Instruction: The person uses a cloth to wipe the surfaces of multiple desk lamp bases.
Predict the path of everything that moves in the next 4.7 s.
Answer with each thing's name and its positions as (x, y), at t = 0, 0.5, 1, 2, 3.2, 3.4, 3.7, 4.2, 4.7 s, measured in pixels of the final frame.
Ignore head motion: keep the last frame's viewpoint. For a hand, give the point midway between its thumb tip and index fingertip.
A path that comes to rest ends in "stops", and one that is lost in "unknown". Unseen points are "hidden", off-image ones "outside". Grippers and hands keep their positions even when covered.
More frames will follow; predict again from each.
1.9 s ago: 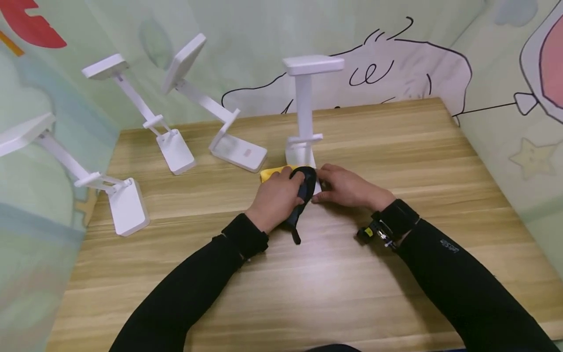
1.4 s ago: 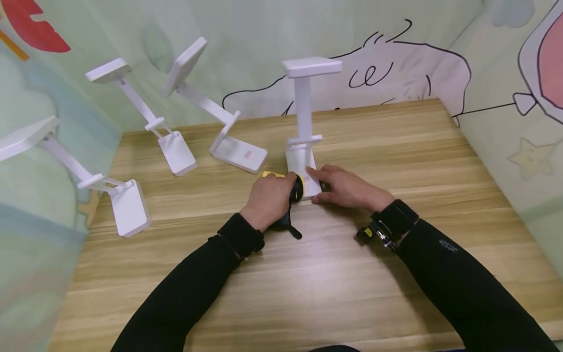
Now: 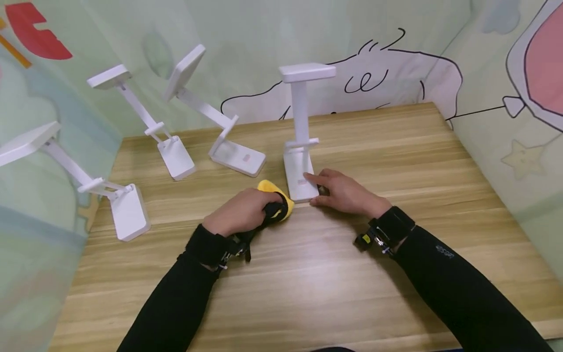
white folding desk lamp: (302, 133) (302, 133) (302, 133) (330, 122) (399, 98) (404, 96) stops
yellow and black cloth: (274, 205) (266, 205) (267, 205) (266, 205) (265, 205) (265, 205) (265, 205) (265, 205) (255, 200)
right hand: (314, 187) (312, 188) (296, 199) (319, 188) (371, 158) (375, 155) (379, 155) (380, 155) (373, 161)

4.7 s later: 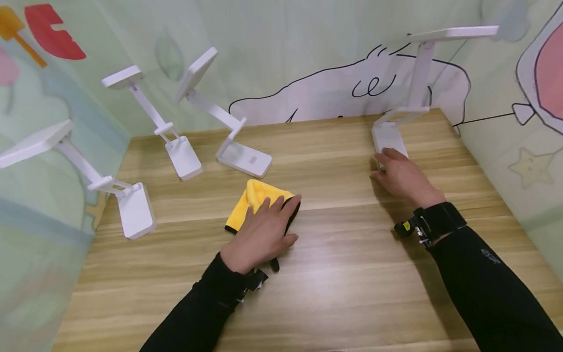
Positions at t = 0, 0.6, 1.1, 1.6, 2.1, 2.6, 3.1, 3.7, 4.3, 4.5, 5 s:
white folding desk lamp: (222, 116) (222, 116) (222, 116) (222, 116) (222, 116) (222, 116) (221, 115) (222, 115) (237, 118) (242, 120) (264, 129)
yellow and black cloth: (261, 201) (265, 197) (288, 183) (308, 181) (311, 181) (320, 180) (316, 188) (316, 191) (320, 189) (324, 188) (328, 187)
left hand: (302, 216) (282, 204) (288, 174) (304, 178) (314, 186) (262, 167) (260, 163) (261, 163) (272, 168) (276, 170) (286, 181)
right hand: (379, 165) (347, 171) (331, 167) (323, 175) (311, 178) (324, 177) (324, 188) (324, 192) (328, 191) (332, 190) (337, 188)

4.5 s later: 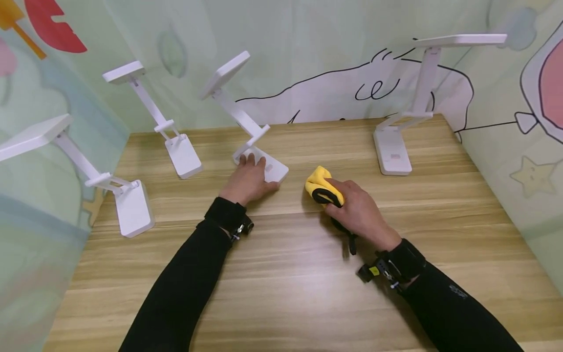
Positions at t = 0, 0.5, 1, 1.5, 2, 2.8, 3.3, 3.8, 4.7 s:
white folding desk lamp: (245, 119) (267, 130) (292, 142) (310, 153) stops
yellow and black cloth: (325, 191) (329, 189) (334, 187) (343, 187) (304, 188) (299, 185) (318, 185) (304, 185) (320, 191)
left hand: (277, 171) (287, 183) (302, 196) (312, 208) (305, 211) (303, 216) (306, 215) stops
right hand: (333, 192) (339, 190) (344, 189) (352, 189) (313, 193) (306, 187) (330, 194) (313, 185) (327, 193)

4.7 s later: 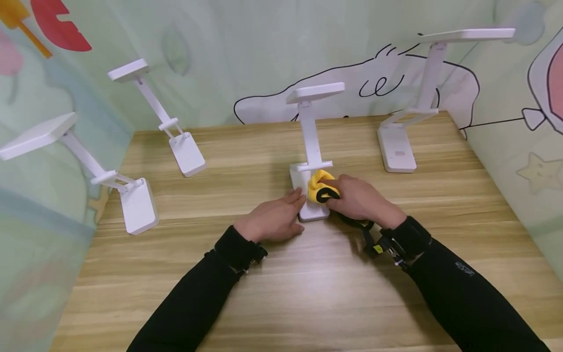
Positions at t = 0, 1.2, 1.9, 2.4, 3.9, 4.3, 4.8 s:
yellow and black cloth: (324, 189) hidden (327, 204) (320, 182) (320, 203) (317, 185) (335, 193)

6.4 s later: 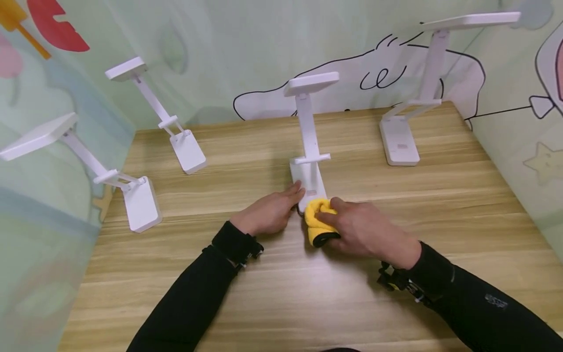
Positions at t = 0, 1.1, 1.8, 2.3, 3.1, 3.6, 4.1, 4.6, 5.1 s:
yellow and black cloth: (321, 222) (320, 222) (324, 202) (327, 171) (320, 176) (321, 170) (332, 161) (326, 164) (335, 191)
right hand: (328, 231) (328, 224) (333, 206) (338, 175) (331, 178) (336, 172) (344, 166) (338, 170) (344, 196)

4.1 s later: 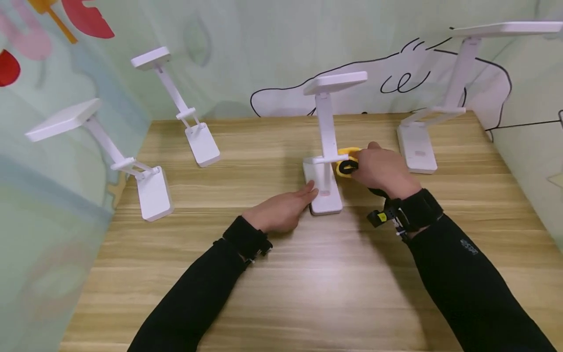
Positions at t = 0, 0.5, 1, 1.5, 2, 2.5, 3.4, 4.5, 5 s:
yellow and black cloth: (347, 163) (341, 166) (349, 194) (309, 174) (332, 175) (327, 176) (345, 180) (355, 186) (347, 167)
left hand: (315, 200) (318, 199) (318, 196) (314, 209) (317, 209) (321, 207) stops
right hand: (360, 169) (353, 173) (358, 200) (318, 179) (342, 182) (336, 176) (354, 184) (365, 188) (356, 172)

